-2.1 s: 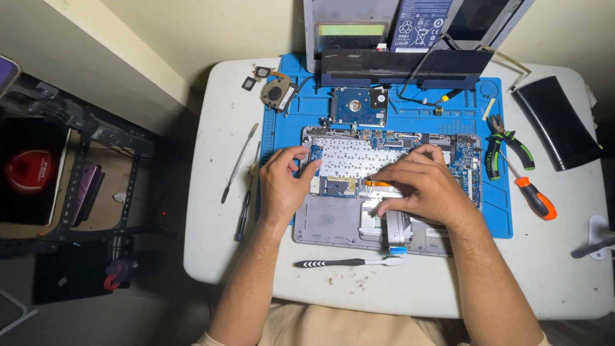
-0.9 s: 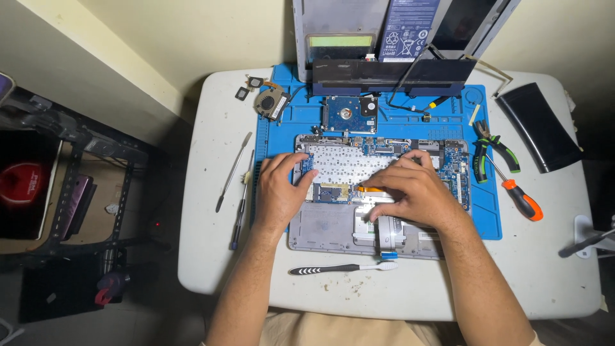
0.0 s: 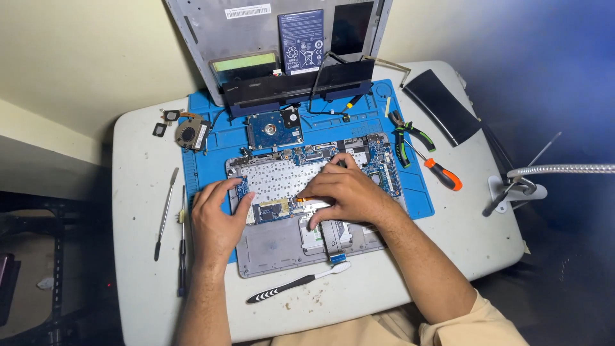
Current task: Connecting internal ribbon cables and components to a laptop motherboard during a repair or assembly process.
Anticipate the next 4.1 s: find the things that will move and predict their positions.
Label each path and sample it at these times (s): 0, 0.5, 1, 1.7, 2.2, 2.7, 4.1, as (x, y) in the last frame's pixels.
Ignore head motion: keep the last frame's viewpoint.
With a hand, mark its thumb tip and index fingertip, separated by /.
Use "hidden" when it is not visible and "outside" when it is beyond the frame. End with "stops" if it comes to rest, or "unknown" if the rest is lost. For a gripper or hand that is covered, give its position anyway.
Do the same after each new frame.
small blue circuit board: (242, 189) (240, 188) (241, 189) (240, 188) (242, 187) (230, 190) (211, 189)
left hand: (251, 194)/(240, 180) (246, 191)/(235, 176) (242, 193)/(237, 180) (244, 193)/(235, 175) (244, 191)/(238, 176) (225, 187)/(219, 176) (207, 186)/(205, 178)
right hand: (308, 236)/(301, 198) (307, 235)/(301, 198) (301, 237)/(299, 200) (300, 237)/(299, 200) (300, 237)/(299, 200) (300, 237)/(298, 200) (292, 218)/(294, 204)

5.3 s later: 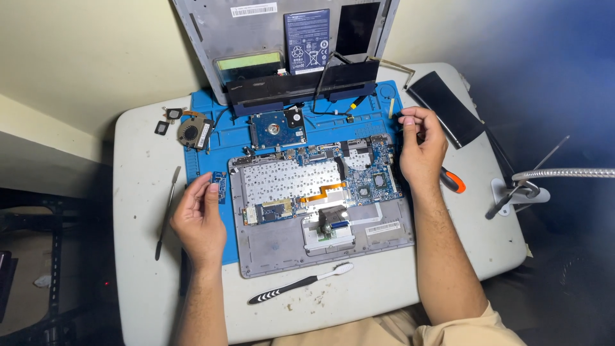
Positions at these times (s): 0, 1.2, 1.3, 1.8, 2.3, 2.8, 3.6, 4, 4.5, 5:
small blue circuit board: (219, 186) (230, 188) (231, 189) (240, 192) (195, 187) (196, 187) (198, 185) (232, 190) (240, 190) (243, 190)
left hand: (212, 186)/(208, 173) (227, 192)/(233, 200) (228, 191)/(235, 203) (239, 200)/(244, 205) (194, 194)/(184, 190) (193, 190)/(185, 191) (198, 189)/(176, 187) (225, 188)/(223, 181) (235, 189)/(232, 181) (237, 188)/(234, 175)
right hand: (409, 118)/(403, 112) (363, 135)/(363, 131) (363, 135)/(362, 132) (361, 135)/(360, 132) (360, 136)/(359, 132) (360, 137)/(359, 135) (358, 138)/(358, 134) stops

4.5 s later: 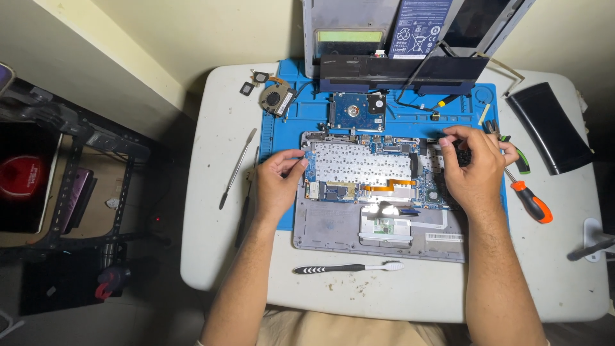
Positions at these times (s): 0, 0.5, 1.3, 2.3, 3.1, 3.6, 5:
small blue circuit board: (310, 164) (313, 164) (313, 164) (316, 166) (300, 165) (297, 156) (294, 149)
left hand: (306, 161)/(305, 154) (309, 161)/(308, 148) (309, 163)/(306, 150) (325, 170)/(316, 151) (296, 154)/(303, 139) (295, 159)/(292, 153) (292, 154)/(289, 147)

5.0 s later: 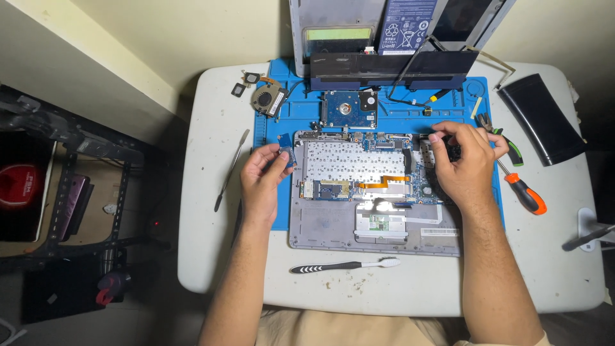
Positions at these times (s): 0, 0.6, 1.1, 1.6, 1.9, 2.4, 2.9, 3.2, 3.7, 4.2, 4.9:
small blue circuit board: (286, 150) (285, 149) (289, 148) (287, 157) (306, 140) (314, 166) (304, 148) (310, 146) (325, 144) (327, 145) (315, 127)
left hand: (285, 155)/(281, 147) (283, 154)/(279, 150) (281, 154)/(280, 145) (294, 155)/(286, 148) (308, 143)/(310, 132) (311, 171)/(319, 173) (305, 157)/(300, 150) (309, 154)/(307, 146) (321, 154)/(325, 144) (320, 152)/(324, 145) (307, 135)/(308, 128)
right hand: (434, 135)/(435, 131) (435, 136)/(436, 132) (435, 135)/(436, 132) (433, 137)/(432, 132) (410, 145)/(410, 136) (341, 144)/(344, 140) (349, 135)/(349, 130) (363, 139)/(366, 132) (371, 144)/(370, 140) stops

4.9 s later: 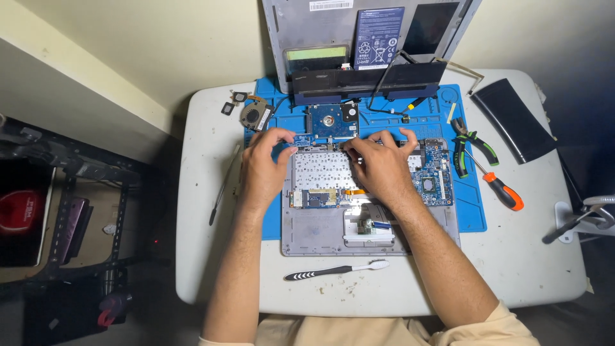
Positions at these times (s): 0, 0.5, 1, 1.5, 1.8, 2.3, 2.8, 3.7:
small blue circuit board: (299, 140) (315, 148) (315, 147) (318, 147) (318, 147) (310, 149) (312, 148) (302, 143)
left hand: (293, 148)/(292, 141) (311, 156)/(313, 148) (307, 151)/(314, 145) (311, 151)/(318, 145) (311, 153)/(318, 145) (301, 155)/(307, 147) (306, 154)/(307, 144) (300, 149)/(300, 141)
right hand: (355, 157)/(350, 152) (353, 157)/(348, 154) (356, 159)/(345, 152) (358, 160)/(344, 151) (360, 161)/(345, 152) (358, 161)/(344, 151) (359, 162)/(344, 151) (349, 172)/(343, 148)

